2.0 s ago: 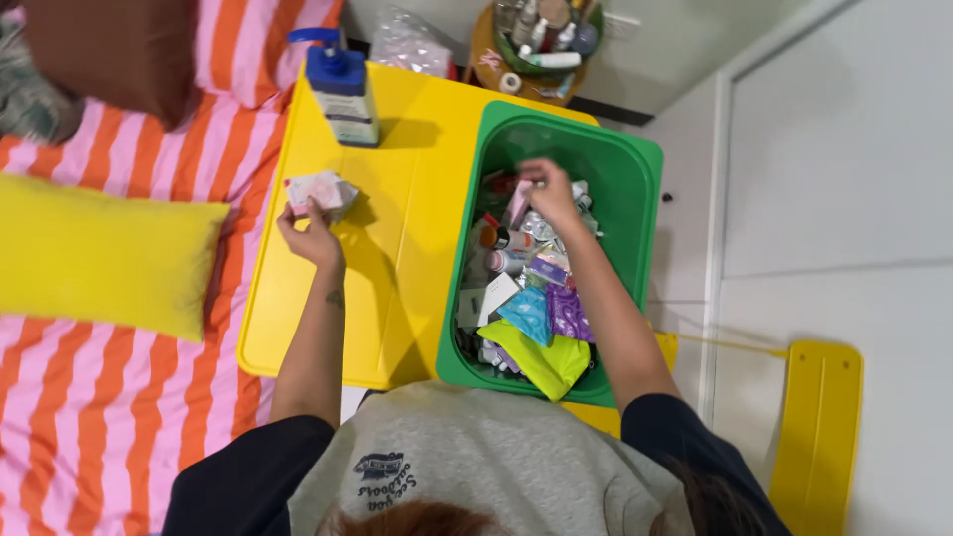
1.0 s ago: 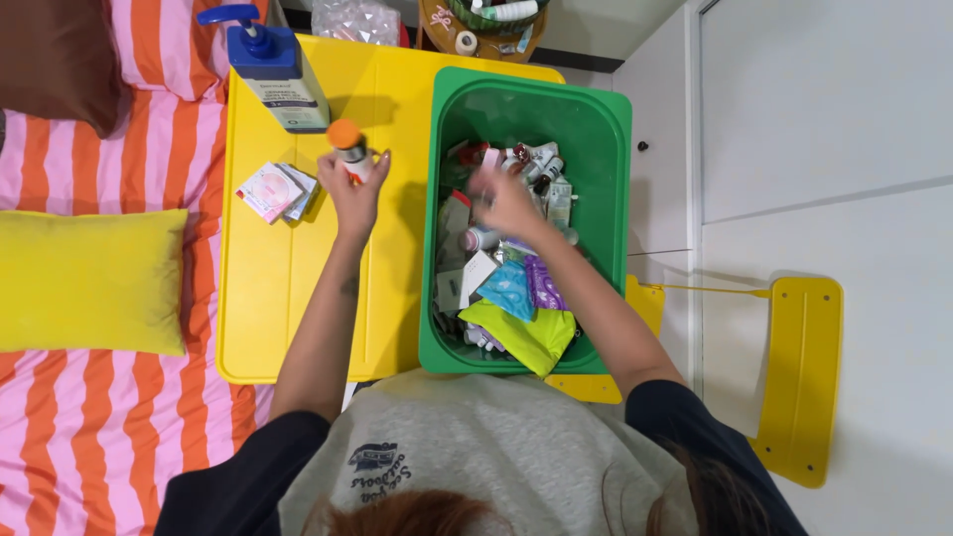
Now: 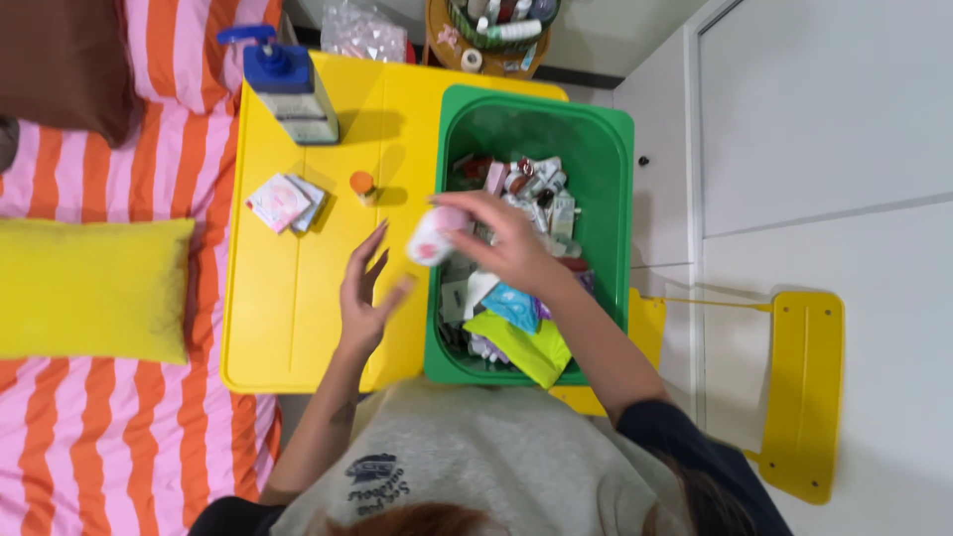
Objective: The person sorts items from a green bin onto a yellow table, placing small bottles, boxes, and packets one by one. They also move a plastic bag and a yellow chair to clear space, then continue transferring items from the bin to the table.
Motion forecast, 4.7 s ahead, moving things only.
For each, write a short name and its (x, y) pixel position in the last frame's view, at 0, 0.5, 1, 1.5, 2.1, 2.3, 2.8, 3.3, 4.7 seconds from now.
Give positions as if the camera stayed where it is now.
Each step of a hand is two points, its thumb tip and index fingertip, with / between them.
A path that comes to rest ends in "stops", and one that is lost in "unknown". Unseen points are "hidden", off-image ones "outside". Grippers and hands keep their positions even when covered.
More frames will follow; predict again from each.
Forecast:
small white bottle with pink cap: (438, 235) (366, 222) (415, 251) stops
white laundry pouch with neon trim: (473, 233) (466, 235) (467, 233) (506, 162) (361, 220) (373, 247) (395, 252) (340, 249) (340, 249)
yellow folding chair: (722, 372) (722, 372) (722, 372) (722, 372) (722, 372) (722, 372) (722, 372) (722, 372) (840, 280)
left hand: (394, 271)/(368, 234) (377, 227)/(349, 215) (402, 218)/(372, 196) (474, 213)/(478, 181) (297, 247)/(302, 233) (318, 266)/(321, 259) (363, 269)/(338, 269) (329, 286)/(313, 310) (616, 337)/(613, 316)
right hand: (456, 229)/(446, 195) (473, 219)/(469, 185) (489, 226)/(481, 216) (551, 152)/(571, 144) (414, 271)/(390, 233) (395, 259)/(382, 243) (411, 242)/(408, 213) (690, 165)/(673, 170) (945, 313)/(937, 314)

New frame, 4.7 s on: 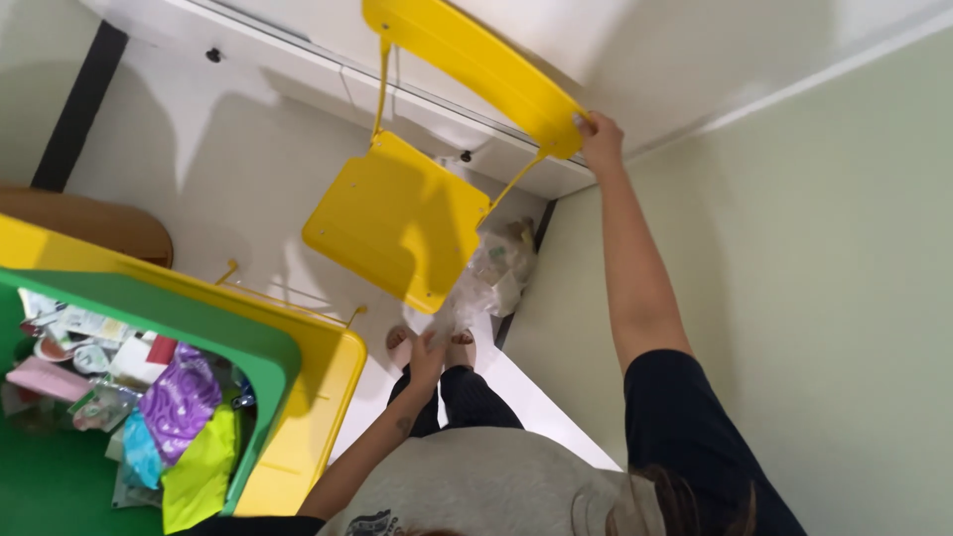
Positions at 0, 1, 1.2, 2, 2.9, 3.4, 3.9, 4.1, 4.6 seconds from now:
yellow folding chair: (432, 171) (457, 113) (458, 107) (465, 126) (486, 160) (532, 200) (562, 260) (564, 279) (582, 315)
translucent plastic bag of rubbish: (491, 275) (491, 275) (503, 260) (478, 320) (441, 349) (433, 368) (432, 345) (426, 321) (445, 336)
left hand: (442, 342)/(432, 328) (445, 265)/(434, 254) (446, 279)/(435, 268) (517, 292)/(510, 271) (438, 384)/(420, 361) (460, 415)/(449, 396) (442, 371)/(436, 355) (430, 372)/(425, 353) (449, 357)/(454, 342)
right hand: (579, 119)/(581, 124) (507, 251)/(506, 258) (508, 244)/(508, 249) (591, 184)/(598, 168) (631, 112)/(641, 112) (651, 205)/(659, 209) (656, 304)/(660, 302) (653, 331)/(656, 331) (649, 381)/(653, 382)

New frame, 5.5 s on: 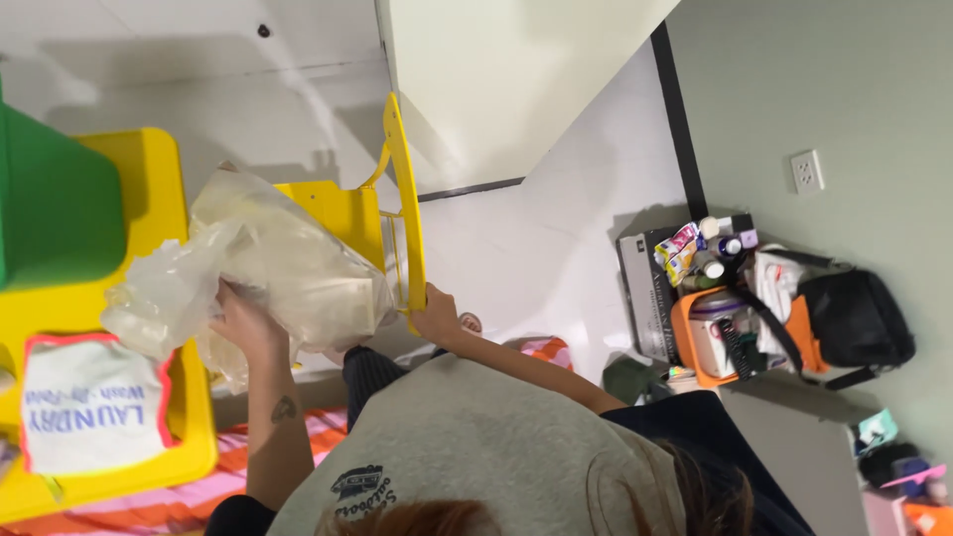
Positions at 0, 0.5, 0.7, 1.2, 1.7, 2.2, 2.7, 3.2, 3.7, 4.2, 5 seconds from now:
yellow folding chair: (369, 223) (437, 254) (492, 231) (448, 261) (448, 261) (448, 261) (448, 261) (413, 272) (412, 280) (464, 265) (309, 235)
translucent plastic bag of rubbish: (253, 275) (321, 307) (362, 264) (627, 233) (709, 182) (742, 138) (655, 167) stops
left hand: (211, 274)/(214, 264) (318, 291)/(317, 278) (376, 362)/(391, 330) (651, 277)/(671, 253) (750, 195)/(750, 159) (649, 238)/(629, 213) (510, 274)/(465, 254) (466, 303)/(453, 267) (492, 287)/(467, 248) (389, 359)/(377, 347) (129, 430)/(117, 455)
right hand: (414, 305)/(417, 294) (480, 333)/(480, 321) (496, 332)/(500, 313) (698, 294)/(745, 252) (730, 181)/(737, 149) (786, 168)/(783, 163) (602, 237)/(601, 227) (449, 254)/(460, 263) (470, 232)/(468, 235) (552, 204)/(558, 205) (202, 254)/(216, 220)

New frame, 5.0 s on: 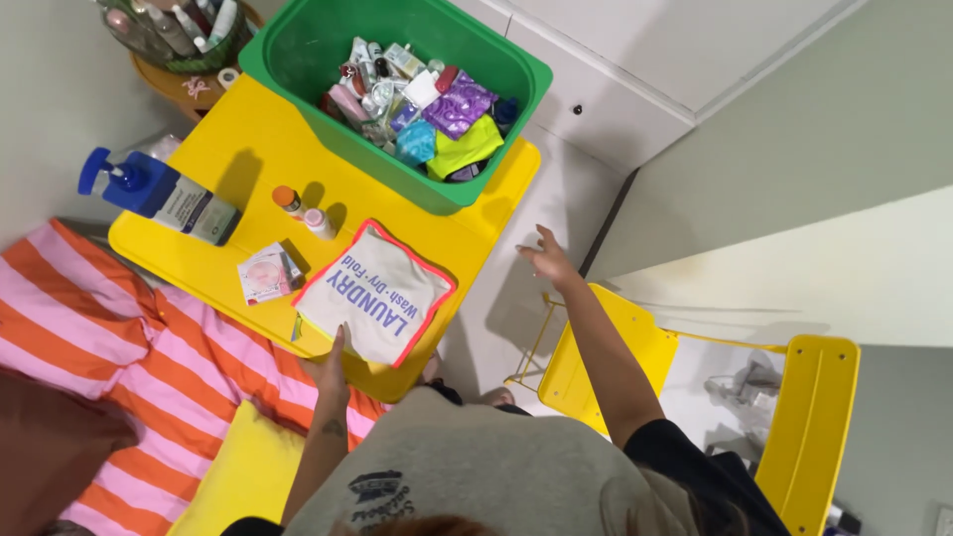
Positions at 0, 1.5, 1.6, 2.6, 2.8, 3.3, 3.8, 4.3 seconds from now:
yellow folding table: (335, 201) (336, 169) (342, 168) (389, 156) (397, 136) (414, 113) (435, 101) (412, 87)
left hand: (345, 336)/(304, 339) (330, 282)/(288, 290) (329, 279)/(287, 285) (300, 245)/(238, 234) (299, 218)/(234, 207) (293, 158)/(235, 140) (323, 115)/(265, 95) (304, 92)/(257, 60)
right hand: (521, 251)/(540, 227) (528, 130)/(532, 135) (542, 138)/(543, 146) (567, 209)/(563, 210) (562, 215)/(561, 217) (553, 225)/(558, 232) (553, 239)/(550, 245) (514, 238)/(515, 246)

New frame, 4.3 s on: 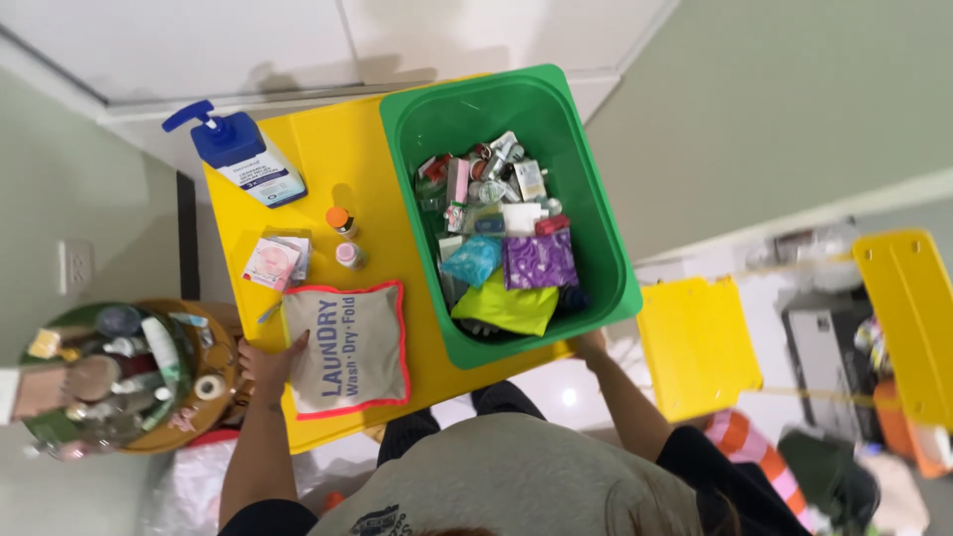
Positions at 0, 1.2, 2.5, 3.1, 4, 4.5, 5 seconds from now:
yellow folding table: (395, 256) (406, 280) stops
purple patterned packet: (539, 261) (539, 261) (572, 239) (586, 254) (365, 351) (371, 374) (360, 370)
slim peach cosmetic tube: hidden hidden (532, 261) (499, 296) (226, 448) (226, 451) hidden
light blue packet: (472, 261) (472, 261) (495, 281) (493, 305) stops
left hand: (306, 336)/(239, 337) (310, 314)/(269, 308) (479, 249)/(483, 238) (506, 294)/(505, 256) (232, 438)/(225, 452) (237, 436)/(224, 452) (292, 401)/(267, 402)
right hand: (572, 317)/(571, 318) (651, 337)/(678, 335) (606, 248)/(596, 228) (616, 269)/(610, 242) (366, 338)/(344, 331) (378, 354)/(364, 339) (524, 280)/(526, 256)

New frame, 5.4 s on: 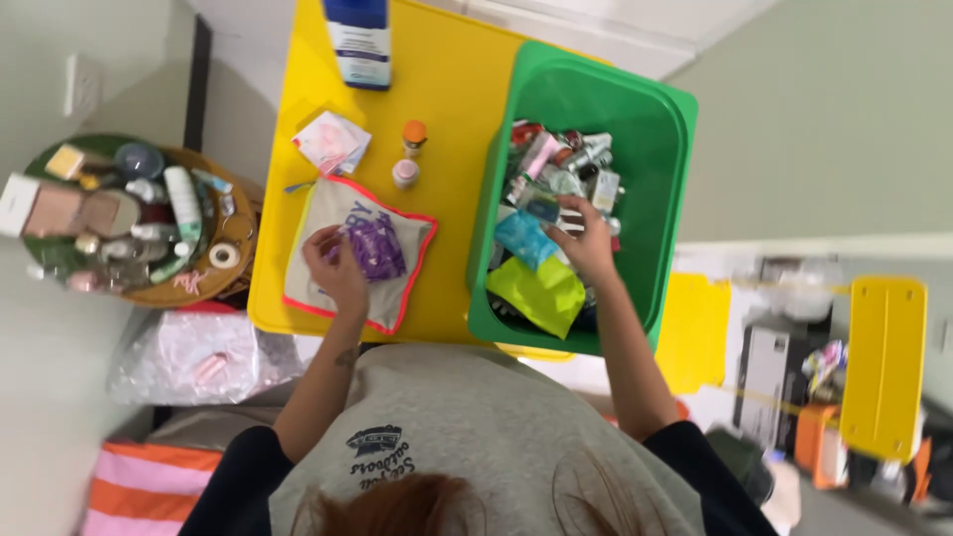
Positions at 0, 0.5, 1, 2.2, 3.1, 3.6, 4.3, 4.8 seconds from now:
purple patterned packet: (372, 247) (380, 257) (380, 257) (378, 258) (401, 234) stops
slim peach cosmetic tube: hidden hidden hidden (188, 306) (181, 238) (301, 242) stops
light blue packet: (524, 237) (524, 237) (524, 237) (524, 237) (524, 237) (558, 238) (538, 198) (414, 226)
lime green packet: (539, 293) (539, 293) (539, 293) (539, 293) (539, 293) (539, 293) (539, 293) (547, 256)
left hand: (346, 236)/(332, 230) (237, 306)/(225, 313) (237, 295)/(188, 318) (225, 322)/(191, 324) (197, 238)/(181, 225) (553, 238)/(559, 224) (525, 210)/(507, 176) (406, 229)/(380, 192)
right hand: (547, 229)/(559, 201) (422, 267)/(407, 256) (319, 326)/(294, 305) (384, 281)/(364, 251) (442, 263)/(436, 235) (567, 253)/(590, 221) (610, 229)/(587, 196) (562, 265)/(554, 251)

